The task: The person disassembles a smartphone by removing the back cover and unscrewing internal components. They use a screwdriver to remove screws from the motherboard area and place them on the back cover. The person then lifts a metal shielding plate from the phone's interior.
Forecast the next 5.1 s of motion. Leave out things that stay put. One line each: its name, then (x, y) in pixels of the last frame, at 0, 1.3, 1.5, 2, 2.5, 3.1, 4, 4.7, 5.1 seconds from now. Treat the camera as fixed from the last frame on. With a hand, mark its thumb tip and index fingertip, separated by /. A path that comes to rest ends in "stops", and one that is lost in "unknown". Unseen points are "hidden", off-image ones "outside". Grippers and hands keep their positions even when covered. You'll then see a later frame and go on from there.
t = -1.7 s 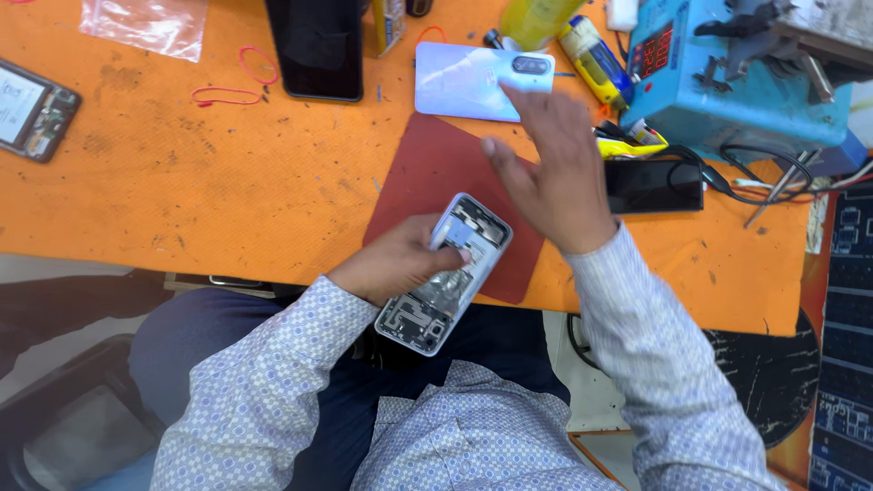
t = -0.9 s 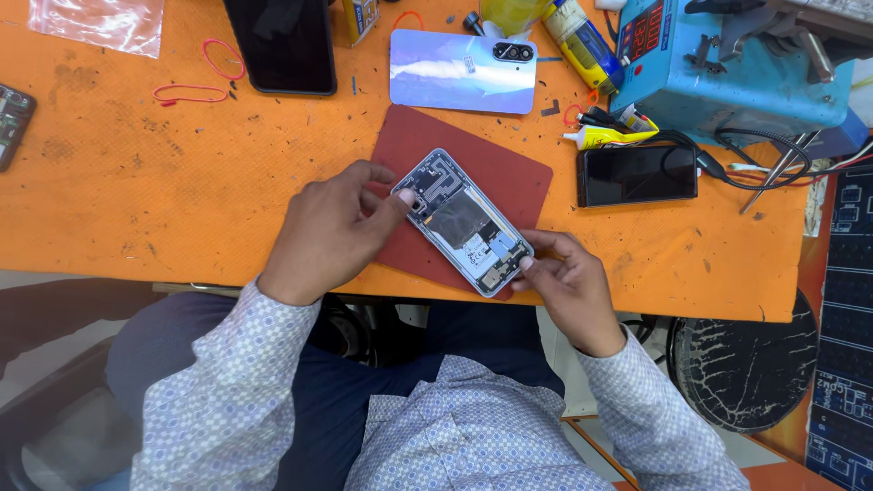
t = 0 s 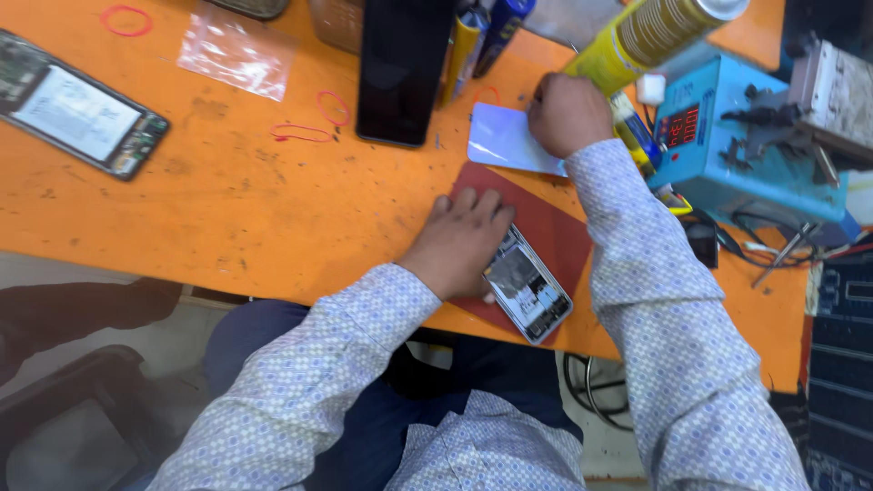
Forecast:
opened smartphone with exposed internals: (521, 280) (523, 298) (525, 299) (521, 300) (521, 298) (524, 299) (513, 305) (507, 297) (503, 307)
blue phone back cover: (521, 140) (515, 195) (516, 200) (516, 202) (513, 203) (489, 208) stops
black precision screwdriver: hidden (637, 205) (580, 245) (589, 225) (609, 152) (620, 199) (554, 267) (551, 252) (543, 260)
left hand: (483, 301)/(508, 217) (490, 296)/(495, 238) (496, 270)/(489, 228) (482, 257)/(479, 217) (478, 257)/(467, 226) (477, 274)/(474, 236) (479, 324)/(486, 245) (474, 248)/(478, 225) (472, 261)/(484, 246)
right hand: (535, 104)/(545, 102) (620, 211)/(621, 197) (560, 242)/(573, 227) (579, 221)/(584, 208) (580, 167)/(605, 158) (608, 177)/(597, 196) (539, 273)/(567, 253) (526, 266)/(562, 262) (536, 280)/(552, 264)

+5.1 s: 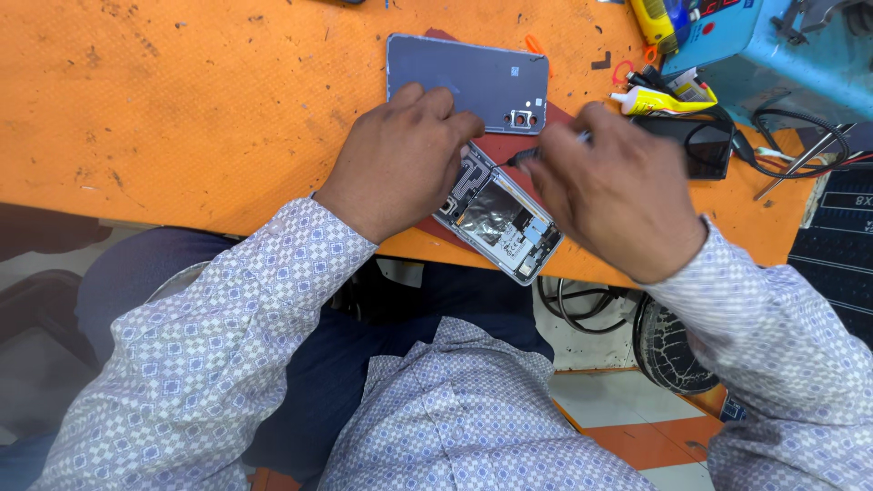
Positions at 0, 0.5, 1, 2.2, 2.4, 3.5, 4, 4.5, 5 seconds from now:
blue phone back cover: (468, 85) (468, 85) (467, 87) (450, 86) stops
black precision screwdriver: (546, 151) (536, 155) (538, 161) (553, 180) (552, 186) (523, 191) (519, 189) (512, 185) (519, 183)
left hand: (452, 154)/(469, 134) (471, 165)/(483, 149) (455, 131)/(449, 51) (476, 160)/(475, 158) (484, 166)/(482, 161) (427, 101)/(430, 78) (427, 100)/(434, 89) (454, 176)/(461, 169) (452, 184)/(463, 182)
right hand: (535, 178)/(557, 156) (534, 184)/(517, 157) (537, 186)/(526, 162) (553, 178)/(566, 173) (548, 187)/(563, 180) (520, 196)/(533, 187) (508, 205)/(537, 197) (499, 211)/(498, 190) (515, 210)/(500, 185)

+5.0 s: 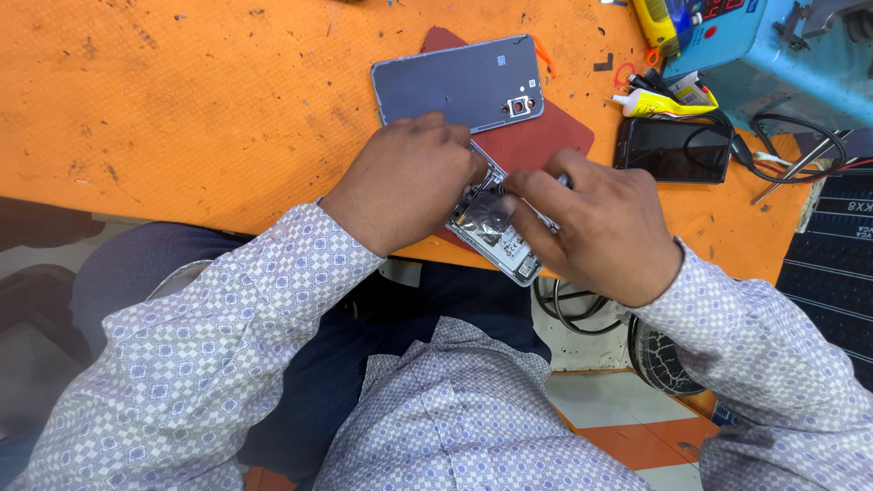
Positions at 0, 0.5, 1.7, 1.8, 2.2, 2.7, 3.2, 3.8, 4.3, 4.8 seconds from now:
black precision screwdriver: (527, 185) (524, 185) (539, 158) (538, 158) (537, 152) (525, 147) (528, 146) (531, 144) stops
left hand: (457, 185)/(468, 183) (456, 186)/(471, 180) (420, 116)/(423, 111) (418, 113)/(423, 105) (423, 112)/(424, 101) (448, 144)/(444, 135) (447, 155)/(445, 145) (451, 149)/(456, 138) (457, 150)/(455, 143) (455, 160)/(458, 150)
right hand: (522, 213)/(507, 187) (523, 209)/(518, 185) (530, 164)/(544, 154) (528, 166)/(542, 153) (516, 176)/(546, 154) (505, 169)/(529, 156) (505, 170)/(528, 152) (521, 175)/(515, 155) (536, 173)/(516, 152) (520, 171)/(523, 157)

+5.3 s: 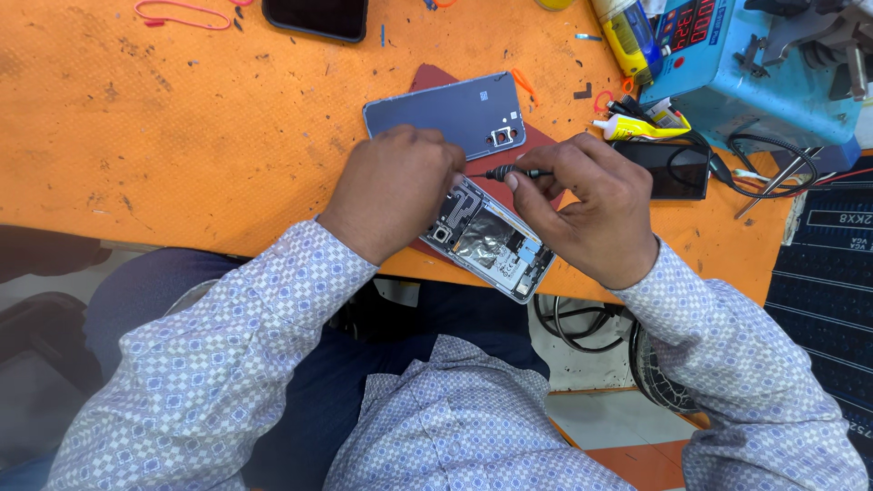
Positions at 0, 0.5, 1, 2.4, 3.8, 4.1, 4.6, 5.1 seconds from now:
black precision screwdriver: (518, 172) (511, 190) (508, 193) (505, 187) (523, 173) (512, 175) (506, 171) (504, 164)
left hand: (454, 180)/(448, 173) (418, 164)/(427, 147) (423, 163)/(429, 141) (443, 196)/(452, 186) (450, 174)/(448, 171) (429, 156)/(431, 152) (439, 187)/(431, 184) (411, 246)/(426, 184)
right hand: (514, 182)/(523, 170) (496, 206)/(506, 189) (495, 221)/(494, 199) (512, 218)/(486, 190) (520, 180)/(528, 168) (501, 189)/(511, 173) (489, 191)/(515, 173) (498, 189)/(485, 167)

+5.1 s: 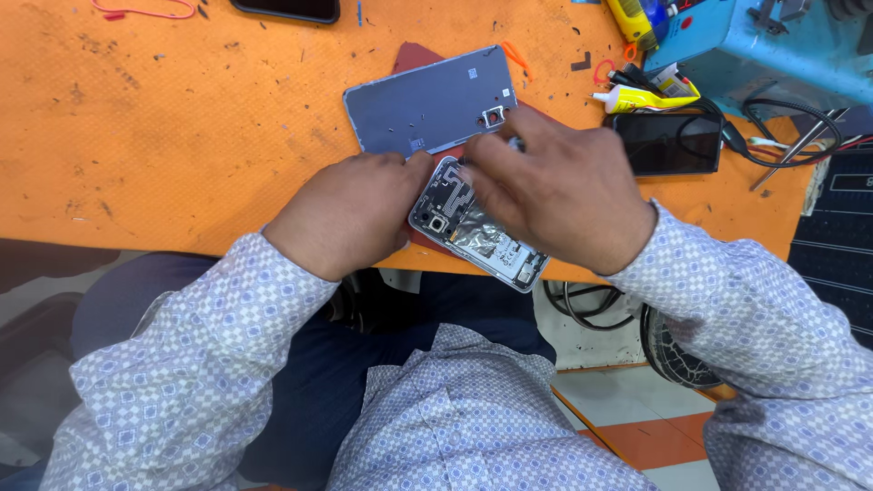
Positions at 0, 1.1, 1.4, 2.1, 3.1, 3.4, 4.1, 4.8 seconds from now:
black precision screwdriver: (491, 153) (501, 140) (503, 143) (502, 146) (496, 167) (499, 169) (470, 174) (478, 163)
left hand: (403, 241)/(415, 176) (419, 216)/(418, 175) (424, 181)/(422, 165) (434, 159)/(430, 151) (410, 145)/(407, 138) (407, 141)/(404, 133) (406, 155)/(405, 141) (423, 185)/(430, 172)
right hand: (486, 180)/(471, 157) (504, 166)/(480, 139) (493, 166)/(490, 141) (495, 159)/(505, 145) (475, 187)/(483, 172) (479, 194)/(477, 177) (473, 206)/(460, 186) (477, 191)/(458, 157)

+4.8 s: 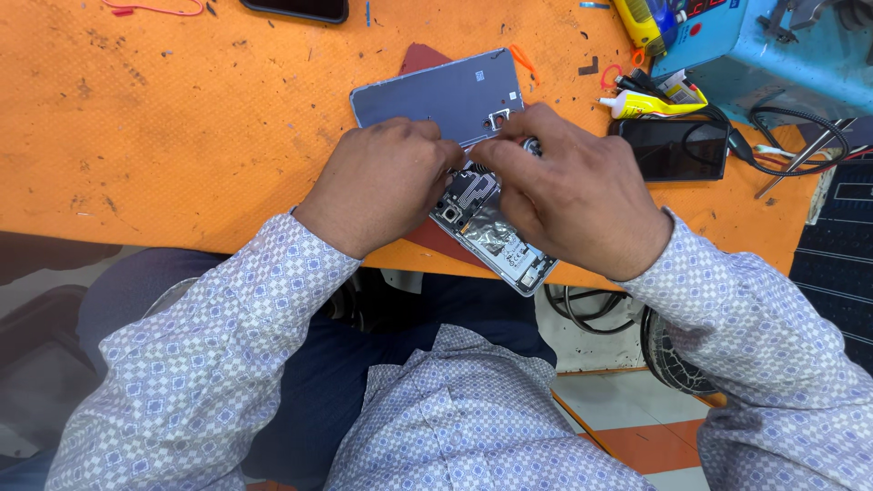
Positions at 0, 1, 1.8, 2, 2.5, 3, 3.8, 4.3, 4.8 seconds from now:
black precision screwdriver: (499, 158) (509, 163) (497, 201) (493, 198) (489, 196) (488, 192) (496, 195) (513, 191) (528, 222)
left hand: (441, 179)/(448, 167) (451, 178)/(449, 167) (423, 139)/(427, 130) (426, 138)/(427, 128) (440, 167)/(438, 158) (439, 188)/(440, 185) (440, 186)/(441, 185) (440, 194)/(446, 189) (438, 159)/(437, 148)
right hand: (497, 186)/(480, 152) (505, 177)/(516, 160) (492, 228)/(487, 210) (478, 230)/(514, 211) (479, 227)/(470, 198) (493, 222)/(472, 199) (489, 227)/(473, 196) (502, 215)/(499, 203) (508, 220)/(518, 210)

